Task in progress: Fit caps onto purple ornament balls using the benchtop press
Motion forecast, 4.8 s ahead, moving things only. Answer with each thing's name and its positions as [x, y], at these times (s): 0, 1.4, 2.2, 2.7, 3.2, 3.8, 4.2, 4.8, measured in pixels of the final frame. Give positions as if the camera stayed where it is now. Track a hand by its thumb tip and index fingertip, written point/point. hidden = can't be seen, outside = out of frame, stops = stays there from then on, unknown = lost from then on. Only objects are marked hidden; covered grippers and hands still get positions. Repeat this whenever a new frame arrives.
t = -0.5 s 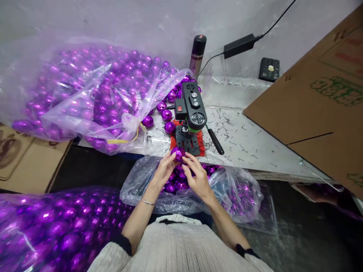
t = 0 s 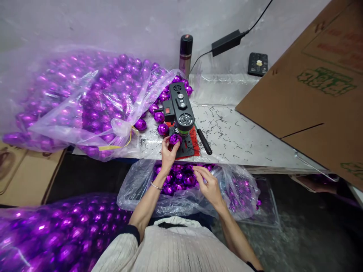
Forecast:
purple ornament ball: [175, 140] [184, 142] [184, 141] hidden hidden hidden hidden hidden
purple ornament ball: [163, 130] [163, 130] [163, 130] [163, 130] [164, 131] [180, 140] [182, 142] [183, 143]
black-handled press lever: [204, 141] [200, 150] [201, 151] [204, 148] [206, 146] [208, 142] [206, 144] [202, 151]
left hand: [179, 142]/[170, 137] [187, 147]/[180, 137] [188, 147]/[180, 137] [183, 173]/[175, 153] [167, 130]/[165, 126] [184, 145]/[177, 135] [188, 147]/[180, 135] [188, 147]/[179, 136]
right hand: [196, 173]/[190, 171] [198, 149]/[194, 154] [199, 148]/[194, 154] [200, 142]/[195, 151] [201, 137]/[196, 149] [202, 130]/[196, 144] [200, 135]/[195, 146] [199, 150]/[193, 154]

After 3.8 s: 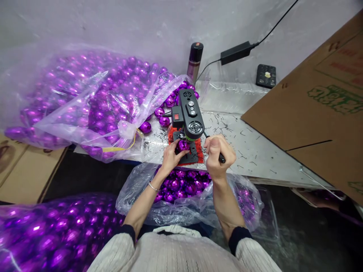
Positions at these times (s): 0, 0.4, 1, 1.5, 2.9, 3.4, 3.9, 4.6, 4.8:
purple ornament ball: [164, 121] [164, 121] [164, 121] [164, 121] hidden [179, 144] [187, 147] stops
black-handled press lever: [218, 153] [215, 155] [209, 162] [208, 162] [215, 157] [217, 155] [216, 157] [208, 162] [207, 162]
right hand: [212, 140]/[204, 153] [210, 145]/[202, 155] [206, 159]/[198, 162] [206, 160]/[197, 163] [211, 148]/[202, 159] [211, 143]/[204, 156] [210, 147]/[203, 157] [206, 160]/[198, 162] [205, 161]/[197, 162]

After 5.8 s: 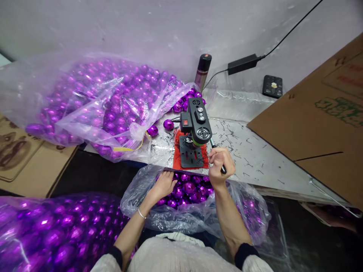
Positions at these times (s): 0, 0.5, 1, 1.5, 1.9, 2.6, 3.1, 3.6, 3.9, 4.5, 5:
purple ornament ball: [168, 125] [168, 123] [179, 146] [188, 149] [193, 151] [193, 152] [191, 152] hidden hidden hidden hidden
purple ornament ball: [153, 131] [153, 131] [153, 131] [153, 131] [153, 131] [153, 131] [153, 131] [153, 131] [153, 128] [182, 145] [192, 150]
left hand: [174, 179]/[175, 174] [173, 122]/[168, 119] [178, 145]/[177, 139] [193, 154]/[186, 144] [195, 157]/[191, 144] [196, 158]/[191, 146] [194, 161]/[188, 147] [166, 151]/[166, 143] [158, 131]/[155, 125] [185, 146]/[180, 142] [196, 156]/[188, 145]
right hand: [217, 154]/[209, 164] [216, 155]/[208, 164] [221, 147]/[212, 159] [220, 150]/[211, 160] [217, 153]/[208, 161] [212, 165]/[204, 167] [219, 151]/[210, 161] [218, 155]/[208, 165] [217, 155]/[209, 165] [219, 151]/[210, 162] [216, 153]/[209, 163]

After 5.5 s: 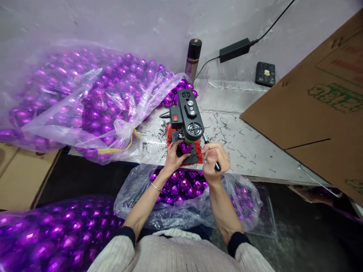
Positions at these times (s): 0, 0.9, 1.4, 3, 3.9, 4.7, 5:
purple ornament ball: hidden hidden hidden hidden [169, 106] [174, 142] [180, 143]
black-handled press lever: [214, 159] [207, 162] [210, 161] [212, 160] [212, 163] [213, 160] [212, 160]
left hand: [190, 153]/[182, 141] [190, 155]/[182, 142] [190, 153]/[182, 141] [175, 173]/[181, 173] [170, 103]/[169, 103] [175, 142]/[169, 137] [184, 149]/[176, 139]
right hand: [209, 150]/[201, 160] [206, 161]/[197, 163] [208, 154]/[200, 161] [208, 152]/[200, 161] [208, 156]/[200, 163] [209, 150]/[200, 161] [208, 151]/[200, 161]

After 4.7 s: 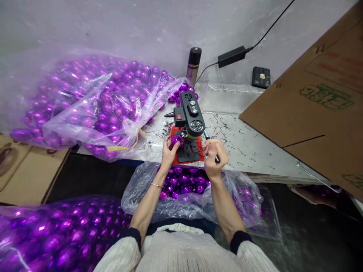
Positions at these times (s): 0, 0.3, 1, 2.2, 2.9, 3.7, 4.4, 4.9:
purple ornament ball: [177, 141] [183, 142] [188, 145] [188, 145] hidden hidden hidden hidden
purple ornament ball: hidden hidden hidden hidden hidden [156, 116] [172, 144] [184, 143]
black-handled press lever: [214, 153] [214, 154] [214, 154] [207, 157] [215, 153] stops
left hand: [178, 140]/[172, 136] [187, 147]/[179, 139] [193, 151]/[186, 139] [192, 150]/[187, 140] [180, 163]/[179, 150] [160, 116]/[156, 114] [172, 141]/[170, 138] [189, 148]/[180, 138]
right hand: [210, 145]/[203, 155] [210, 145]/[203, 155] [210, 146]/[203, 156] [205, 155]/[198, 159] [212, 145]/[203, 154] [211, 146]/[203, 156] stops

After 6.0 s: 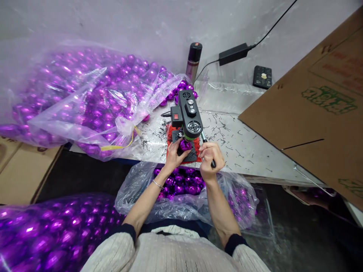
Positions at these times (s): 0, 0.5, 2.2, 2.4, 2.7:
purple ornament ball: hidden hidden [168, 100] [167, 113] [163, 136]
left hand: [190, 150]/[183, 140] [190, 151]/[183, 140] [173, 104]/[168, 98] unknown

